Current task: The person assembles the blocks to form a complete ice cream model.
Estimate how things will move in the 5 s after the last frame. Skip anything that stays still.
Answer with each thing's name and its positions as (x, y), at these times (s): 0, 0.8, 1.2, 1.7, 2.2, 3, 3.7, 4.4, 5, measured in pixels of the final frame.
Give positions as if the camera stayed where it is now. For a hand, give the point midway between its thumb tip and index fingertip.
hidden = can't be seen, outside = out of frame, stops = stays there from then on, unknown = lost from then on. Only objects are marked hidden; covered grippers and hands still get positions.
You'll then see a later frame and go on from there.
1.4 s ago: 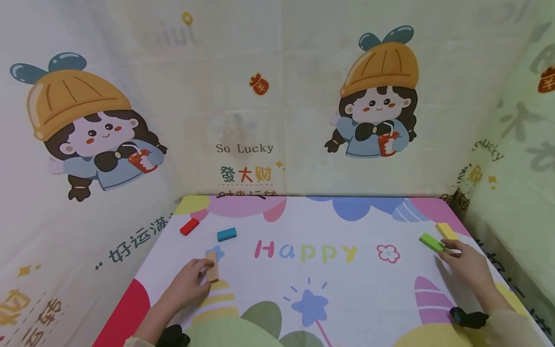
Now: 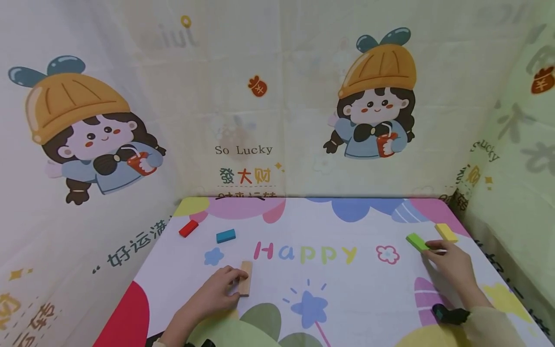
plain wooden block: (245, 279) (273, 285) (289, 289) (308, 297) (319, 299) (326, 302) stops
green block: (418, 243) (399, 245) (389, 246) (373, 246) (355, 248) (332, 251) (331, 252) stops
left hand: (243, 291) (271, 298) (288, 303) (308, 312) (319, 316) (327, 318) (328, 319) (323, 280) (313, 247)
right hand: (432, 251) (412, 253) (401, 253) (384, 253) (366, 254) (342, 255) (340, 255) (343, 248) (349, 249)

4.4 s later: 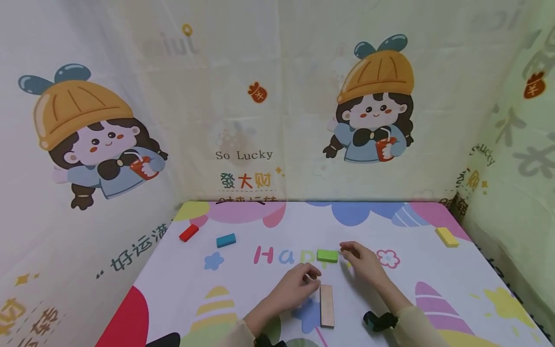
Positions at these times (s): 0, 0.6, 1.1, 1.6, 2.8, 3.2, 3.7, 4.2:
green block: (327, 255) (327, 255) (326, 256) (326, 259) (326, 270) (325, 274) (326, 278) (326, 280)
left hand: (322, 283) (312, 251) (313, 251) (310, 256) (306, 265) (307, 268) (307, 273) (308, 277)
right hand: (343, 252) (349, 252) (348, 254) (347, 257) (348, 268) (348, 272) (349, 276) (349, 279)

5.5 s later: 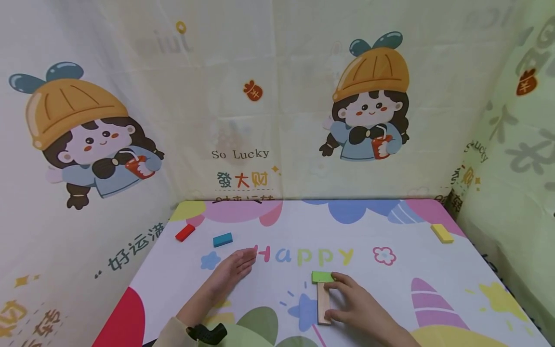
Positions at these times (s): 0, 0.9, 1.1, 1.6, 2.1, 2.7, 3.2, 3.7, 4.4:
blue block: (223, 239) (223, 239) (223, 239) (223, 238) (224, 239) (227, 242) (230, 243) (234, 245) (243, 248)
left hand: (247, 253) (208, 243) (208, 243) (214, 243) (214, 245) (216, 246) (219, 248) (223, 250) (233, 253)

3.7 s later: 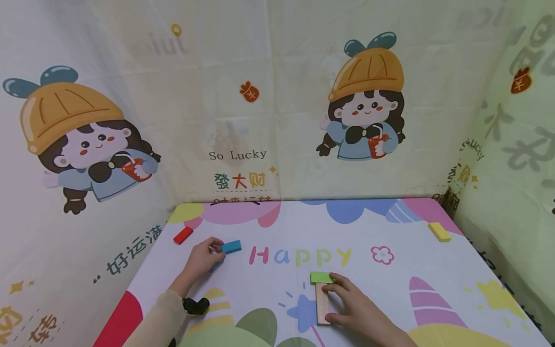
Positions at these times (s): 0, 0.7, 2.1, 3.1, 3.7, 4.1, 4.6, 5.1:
blue block: (232, 247) (240, 249) (257, 253) (275, 255) (283, 256) (290, 257) (297, 258) (306, 260)
left hand: (221, 252) (230, 254) (248, 259) (267, 259) (275, 260) (283, 261) (290, 262) (299, 263)

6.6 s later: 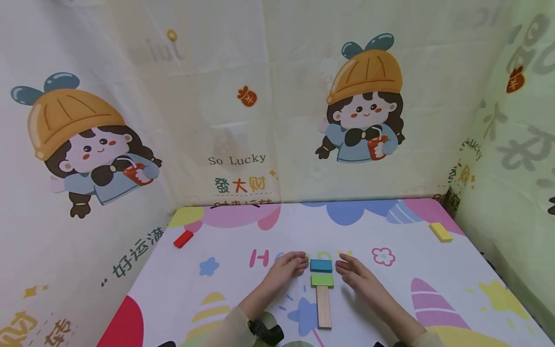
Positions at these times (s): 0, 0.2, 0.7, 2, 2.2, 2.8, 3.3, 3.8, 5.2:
left hand: (305, 260) (306, 260) (307, 262) (309, 272) (308, 275) (307, 276) (274, 264) (211, 248) (185, 250)
right hand: (342, 266) (341, 265) (340, 268) (337, 277) (337, 277) (336, 279) (321, 308) stops

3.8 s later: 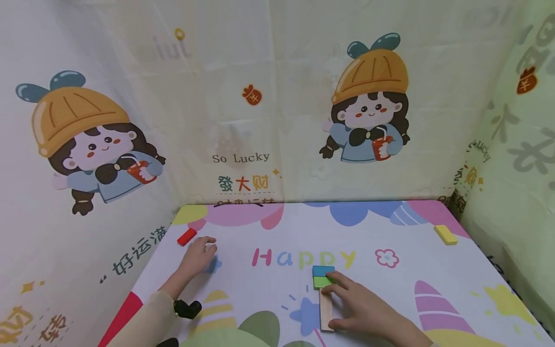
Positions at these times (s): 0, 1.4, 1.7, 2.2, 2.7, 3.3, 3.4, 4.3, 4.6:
red block: (187, 236) (191, 235) (198, 235) (206, 235) (217, 235) (232, 234) (234, 234) (243, 233) (248, 233)
left hand: (213, 247) (188, 248) (194, 248) (203, 248) (214, 248) (228, 247) (230, 247) (241, 247) (246, 248)

